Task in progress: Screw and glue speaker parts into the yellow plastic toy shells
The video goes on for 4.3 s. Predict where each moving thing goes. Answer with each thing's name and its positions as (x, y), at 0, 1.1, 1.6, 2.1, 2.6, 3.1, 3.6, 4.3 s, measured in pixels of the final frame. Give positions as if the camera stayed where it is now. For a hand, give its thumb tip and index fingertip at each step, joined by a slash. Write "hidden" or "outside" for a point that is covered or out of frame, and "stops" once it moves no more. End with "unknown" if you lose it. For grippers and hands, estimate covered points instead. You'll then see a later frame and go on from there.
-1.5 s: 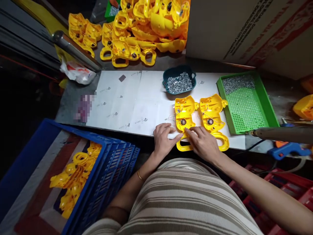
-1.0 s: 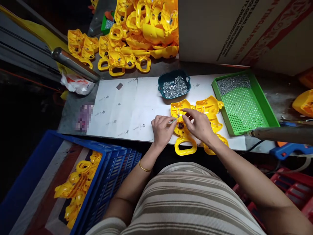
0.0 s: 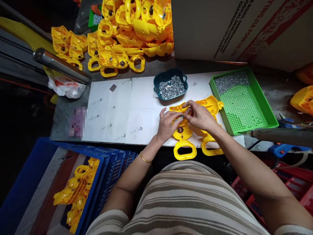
yellow plastic toy shell: (183, 130) (180, 133) (178, 133) (177, 133) stops
gray electric screwdriver: (286, 135) (286, 135) (286, 135) (286, 135) (286, 135) outside outside outside
right hand: (186, 116)/(182, 108) (185, 121)/(183, 119) (185, 120)/(183, 117) (188, 117)/(184, 114) (272, 149)/(289, 145) (307, 113)/(309, 104) (306, 108)/(302, 106) (299, 108)/(297, 106)

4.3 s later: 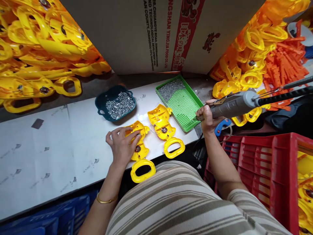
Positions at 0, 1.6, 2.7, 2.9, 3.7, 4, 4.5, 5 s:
yellow plastic toy shell: (139, 149) (142, 151) (126, 154) stops
gray electric screwdriver: (231, 106) hidden hidden hidden (206, 126) (213, 141) stops
left hand: (138, 134)/(139, 133) (142, 136)/(143, 134) (130, 140)/(133, 136) (144, 134)/(143, 127) (157, 125)/(155, 119) (157, 126)/(159, 125) (158, 125)/(159, 120) (161, 125)/(161, 119)

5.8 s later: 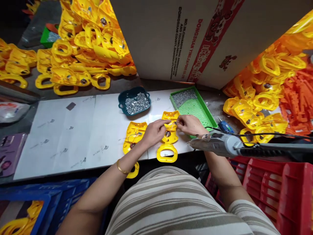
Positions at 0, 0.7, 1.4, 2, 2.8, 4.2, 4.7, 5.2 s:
yellow plastic toy shell: (169, 134) (175, 137) (171, 137) (172, 137) (172, 137) (171, 137) (170, 137) (169, 139)
gray electric screwdriver: (218, 144) (218, 144) (233, 146) (236, 139) (218, 108) (201, 111) (201, 115) (201, 120)
left hand: (162, 126)/(169, 121) (173, 126)/(176, 122) (171, 126)/(171, 124) (173, 126)/(172, 124) (172, 126)/(172, 124) (173, 126)/(172, 126) (172, 126)/(171, 125) (171, 126)/(170, 127)
right hand: (177, 125)/(176, 126) (177, 125)/(177, 126) (234, 141)/(209, 129) (214, 144)/(212, 129) (196, 112)/(197, 107) (184, 117)/(186, 110) unknown

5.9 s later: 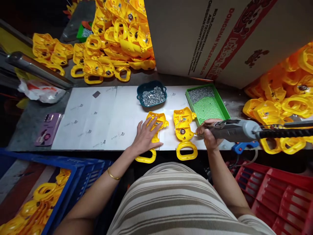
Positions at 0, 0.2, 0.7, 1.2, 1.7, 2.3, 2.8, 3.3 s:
yellow plastic toy shell: (151, 136) (162, 133) stops
gray electric screwdriver: (231, 131) (233, 131) (256, 143) (249, 148) (245, 142) (248, 160) (243, 153) (246, 157)
left hand: (161, 143)/(162, 124) (173, 136)/(170, 119) (155, 99)/(154, 94) (156, 96)/(157, 97) (166, 116)/(169, 113) (181, 148)/(186, 140) (182, 149)/(188, 135) (184, 151)/(189, 136)
right hand: (205, 130)/(207, 123) (204, 129)/(206, 122) (221, 139)/(223, 129) (218, 139)/(220, 131) (218, 141)/(220, 134) (229, 162)/(223, 147) (217, 156)/(213, 142) (214, 159)/(210, 143)

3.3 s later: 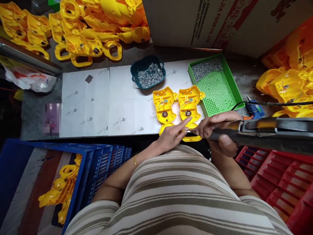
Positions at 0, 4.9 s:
left hand: (186, 133)/(191, 118) (173, 110)/(176, 107)

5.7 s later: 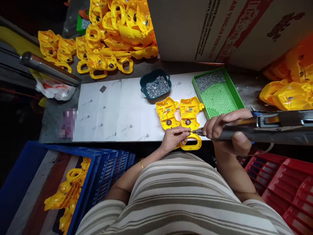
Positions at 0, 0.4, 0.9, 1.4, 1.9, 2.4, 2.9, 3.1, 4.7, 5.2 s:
gray electric screwdriver: (264, 128) (258, 128) (252, 128) (246, 120) (227, 113) (221, 115) (206, 113) (231, 109) hidden (247, 135)
left hand: (191, 134)/(191, 131) (190, 136)/(190, 131) (190, 138)/(192, 138) (196, 153)/(195, 139) (194, 154)/(197, 138) (193, 152)/(197, 141) (194, 151)/(197, 141) (195, 154)/(197, 142) (180, 126)/(183, 122) (182, 140)/(183, 129)
right hand: (237, 136)/(231, 123) (229, 137)/(224, 124) (219, 138)/(211, 126) (206, 125)/(203, 115) (196, 121)/(196, 112) (192, 123)/(192, 115) (184, 127)/(180, 118) (199, 125)/(191, 114) unknown

